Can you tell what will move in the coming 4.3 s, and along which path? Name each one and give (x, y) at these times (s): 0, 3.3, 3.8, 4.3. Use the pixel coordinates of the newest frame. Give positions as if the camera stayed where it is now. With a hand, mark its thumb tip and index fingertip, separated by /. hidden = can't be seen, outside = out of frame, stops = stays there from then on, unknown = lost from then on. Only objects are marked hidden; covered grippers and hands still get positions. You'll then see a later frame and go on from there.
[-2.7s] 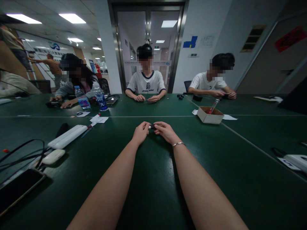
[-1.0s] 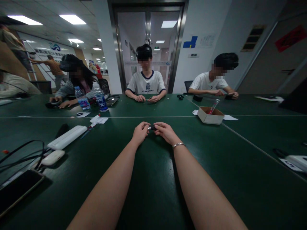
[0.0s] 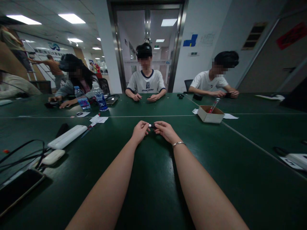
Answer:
small black and silver USB stick: (152, 127) (114, 147) (148, 128) (149, 128)
left hand: (149, 124)/(148, 125) (117, 151)/(121, 144) (149, 127)/(148, 124) (150, 128)/(149, 125)

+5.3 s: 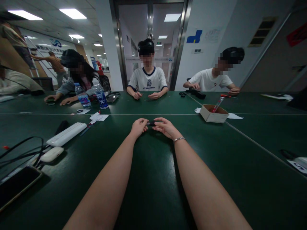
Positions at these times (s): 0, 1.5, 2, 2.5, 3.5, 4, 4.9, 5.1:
left hand: (147, 120)/(149, 121) (148, 120)/(149, 121) (151, 120)/(148, 126) (151, 119)/(148, 128) (153, 121)/(150, 123) (151, 122)/(151, 121) stops

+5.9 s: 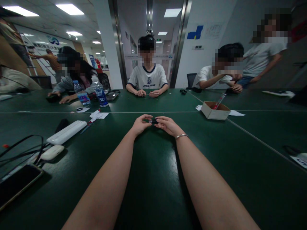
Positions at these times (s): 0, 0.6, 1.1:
left hand: (152, 125)/(152, 118) (150, 118)/(153, 120) (150, 120)/(153, 119)

